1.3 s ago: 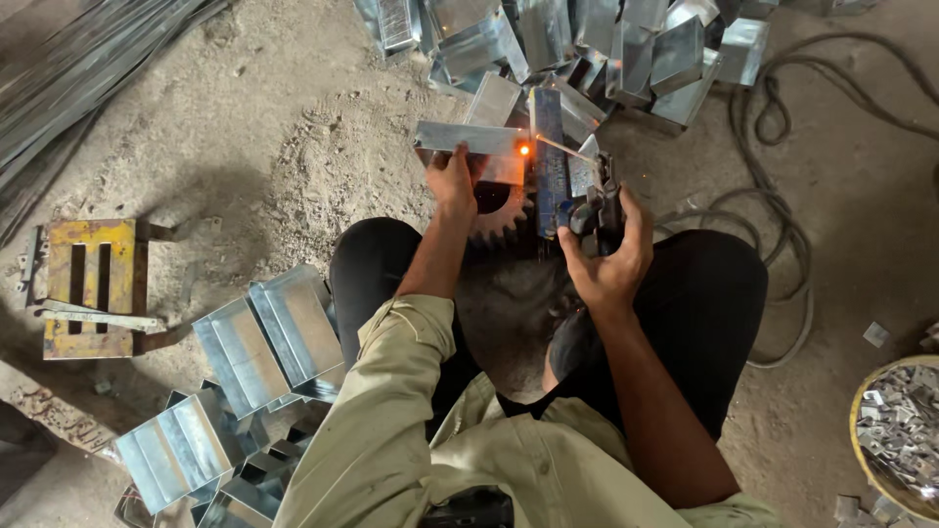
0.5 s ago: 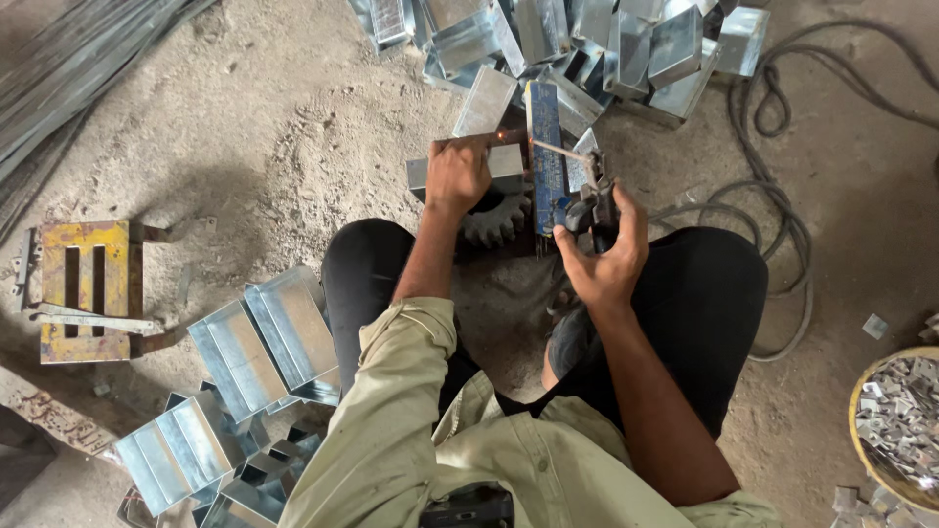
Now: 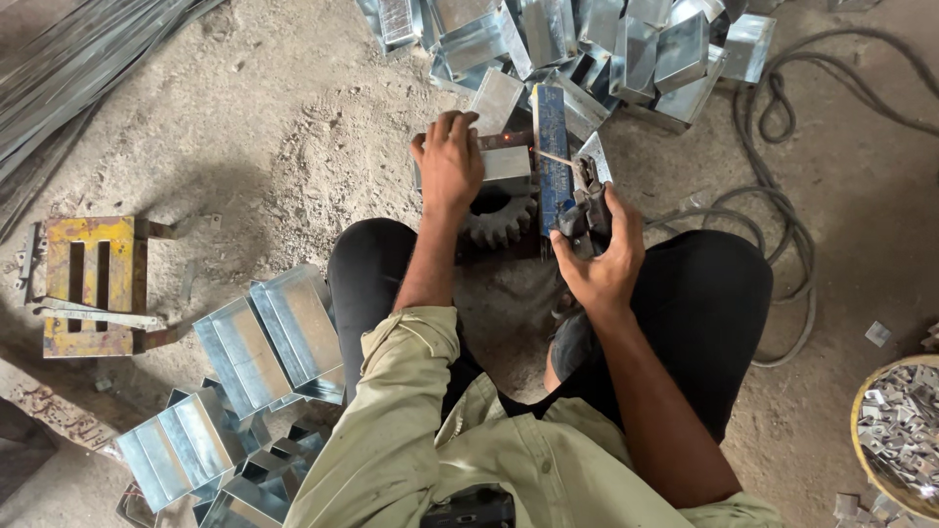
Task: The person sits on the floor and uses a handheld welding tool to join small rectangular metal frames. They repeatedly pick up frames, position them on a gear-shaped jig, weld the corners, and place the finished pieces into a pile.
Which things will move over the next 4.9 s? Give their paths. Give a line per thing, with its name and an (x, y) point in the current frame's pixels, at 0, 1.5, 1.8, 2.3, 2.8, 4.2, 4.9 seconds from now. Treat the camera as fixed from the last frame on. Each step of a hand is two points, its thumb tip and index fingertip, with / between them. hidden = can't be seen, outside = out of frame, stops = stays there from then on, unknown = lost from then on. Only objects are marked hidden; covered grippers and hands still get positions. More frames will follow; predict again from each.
welding electrode holder with rod: (591, 208) (620, 207) (611, 208) (590, 207) (586, 221) (625, 208) (591, 208)
rectangular sheet-metal frame: (472, 164) (482, 164) (481, 140) (478, 148) (473, 152) hidden hidden
left hand: (470, 134)/(472, 118) (490, 189)/(479, 151) (475, 137)/(467, 131) (472, 153)/(454, 156) (401, 148)/(388, 146) outside (310, 281)/(297, 279)
right hand: (555, 233)/(608, 186) (576, 225)/(641, 187) (570, 230)/(630, 188) (559, 238)/(608, 190) (557, 239)/(603, 187) (587, 226)/(645, 186) (558, 230)/(612, 192)

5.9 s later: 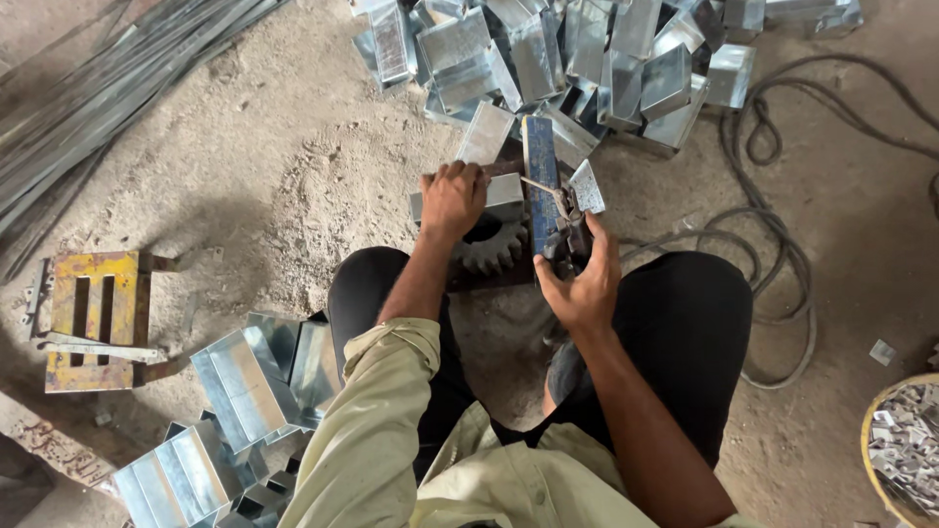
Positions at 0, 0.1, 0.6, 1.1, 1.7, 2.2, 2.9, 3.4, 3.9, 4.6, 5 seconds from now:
rectangular sheet-metal frame: (468, 198) (469, 200) (470, 198) (472, 193) (472, 191) (462, 170) (465, 179) (470, 181) (470, 180) stops
left hand: (480, 175)/(475, 175) (474, 165)/(467, 163) (432, 153)/(429, 147) (401, 142)/(394, 131) (482, 214)/(469, 179) (466, 173)/(457, 169) (460, 180)/(457, 189) (426, 193)/(428, 198) (427, 195)/(435, 202) (429, 194)/(434, 196) (453, 175)/(458, 179)

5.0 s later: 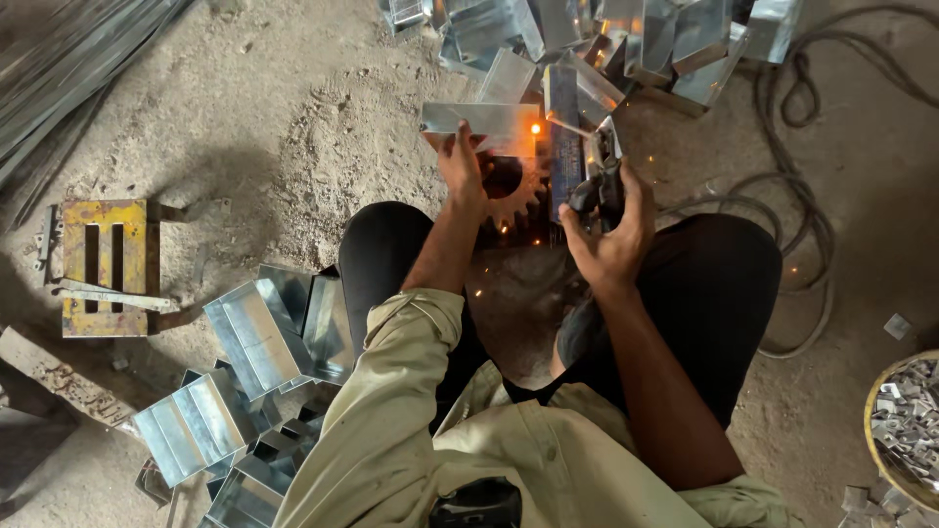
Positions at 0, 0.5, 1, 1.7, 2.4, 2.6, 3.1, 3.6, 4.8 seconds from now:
welding electrode holder with rod: (605, 183) (607, 188) (603, 189) (599, 192) (583, 202) (605, 194) (573, 201) (633, 188) (596, 194)
rectangular sheet-metal frame: (480, 126) (482, 145) (486, 152) (492, 151) (495, 144) stops
left hand: (462, 127)/(468, 131) (492, 180)/(494, 166) (501, 145)/(502, 128) (476, 117)/(475, 104) (484, 168)/(497, 126) (490, 172)/(494, 128) (489, 164)/(495, 116) (497, 165)/(492, 93) (452, 124)/(450, 76)
right hand: (565, 206)/(624, 162) (569, 209)/(627, 165) (565, 211)/(621, 165) (564, 212)/(617, 166) (566, 215)/(600, 185) (579, 207)/(607, 181) (561, 220)/(597, 178) (596, 202)/(639, 178) (567, 212)/(609, 171)

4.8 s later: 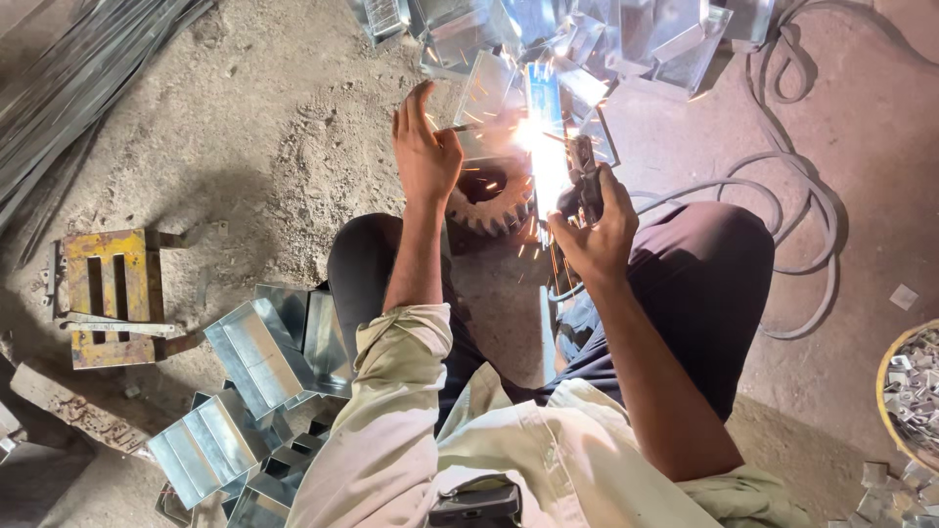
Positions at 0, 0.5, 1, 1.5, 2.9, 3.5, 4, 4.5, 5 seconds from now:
welding electrode holder with rod: (584, 188) (597, 176) (609, 183) (611, 186) (572, 194) (572, 196) (614, 173) (618, 171) (599, 181)
rectangular sheet-metal frame: (478, 141) (478, 141) (478, 141) (468, 114) (467, 135) (467, 135) (474, 129) hidden hidden
left hand: (435, 131)/(427, 83) (427, 129)/(419, 77) (499, 164)/(481, 88) (476, 115)/(456, 107) (413, 149)/(416, 157) (414, 149)/(416, 155) (433, 129)/(444, 139) outside (292, 303)/(270, 301)
right hand: (557, 209)/(594, 164) (562, 201)/(596, 166) (567, 204)/(624, 164) (569, 209)/(626, 167) (544, 219)/(583, 169) (547, 215)/(587, 168) (572, 196)/(617, 158) (581, 191)/(609, 165) (563, 206)/(592, 170)

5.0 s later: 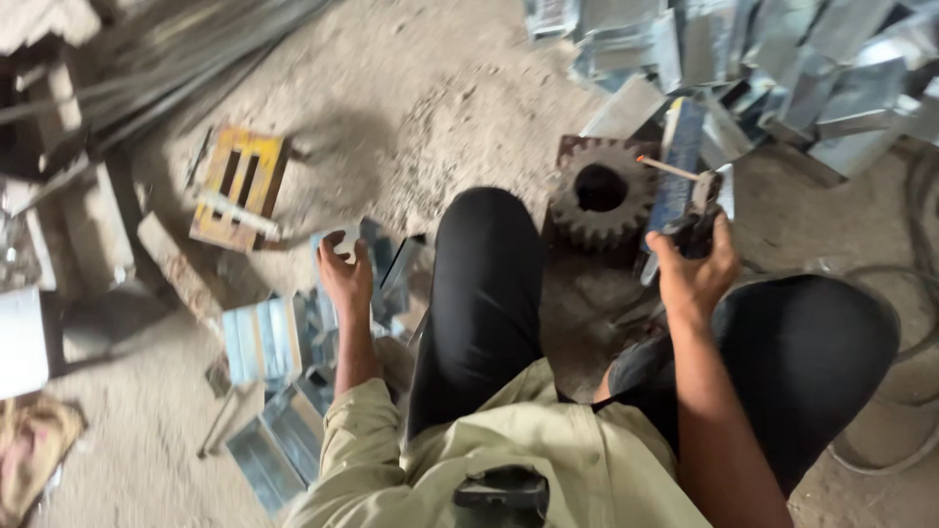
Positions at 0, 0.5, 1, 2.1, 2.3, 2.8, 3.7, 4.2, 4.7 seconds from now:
welding electrode holder with rod: (697, 223) (683, 211) (707, 206) (686, 202) (681, 204) (679, 206) (735, 224) (670, 217) (660, 219)
rectangular sheet-metal frame: (340, 264) (325, 260) (549, 116) (602, 138) (602, 138) (602, 138) (594, 117) (583, 133) (581, 132)
left hand: (365, 243)/(346, 234) (342, 252)/(311, 231) (540, 98)/(526, 61) (557, 76)/(553, 61) (550, 78)/(539, 61) (524, 64)/(504, 44) (598, 143)/(574, 132) (577, 130)/(574, 126) (537, 130)/(529, 130)
right hand: (652, 235)/(693, 211) (646, 222)/(690, 209) (672, 210)/(698, 206) (642, 214)/(712, 183) (641, 217)/(704, 181) (649, 219)/(703, 186) (686, 223)/(733, 211) (630, 238)/(698, 196) (626, 242)/(686, 197)

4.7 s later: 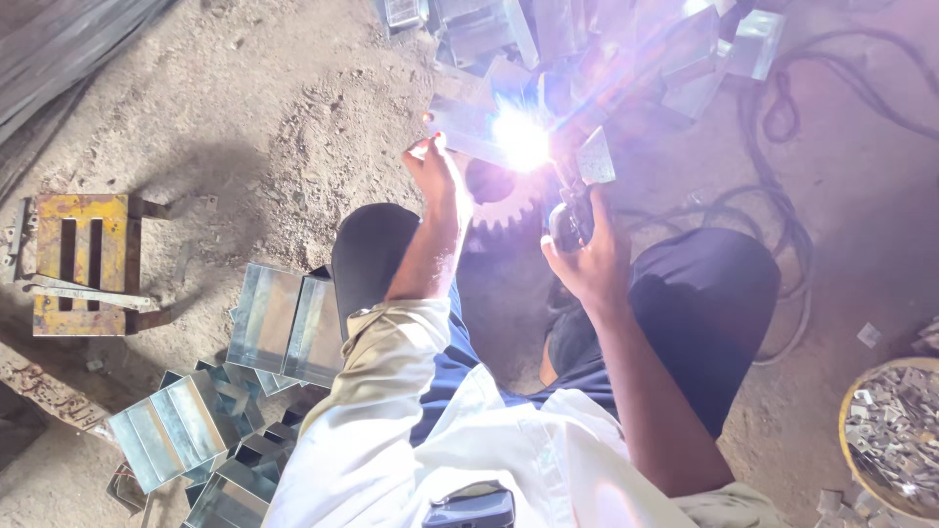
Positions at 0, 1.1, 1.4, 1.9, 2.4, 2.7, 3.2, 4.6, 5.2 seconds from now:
welding electrode holder with rod: (574, 210) (578, 215) (603, 202) (618, 204) (621, 202) (610, 201) (600, 203) (630, 200) (634, 204)
rectangular sheet-metal frame: (481, 135) (482, 144) (486, 140) (485, 146) (494, 140) (497, 162) (502, 158) (504, 162) (483, 136)
left hand: (438, 138)/(430, 139) (424, 144)/(419, 141) (425, 142)/(416, 141) (476, 128)/(483, 126) (492, 143)/(509, 136) (513, 144)/(524, 131) (471, 120)/(480, 97) (508, 154)/(489, 94) (485, 147)/(484, 121)
right hand: (548, 239)/(593, 184) (555, 230)/(592, 182) (571, 222)/(622, 182) (575, 229)/(635, 183) (575, 226)/(636, 178) (569, 228)/(628, 179) (568, 233)/(622, 179) (582, 226)/(647, 181) (587, 228)/(646, 189)

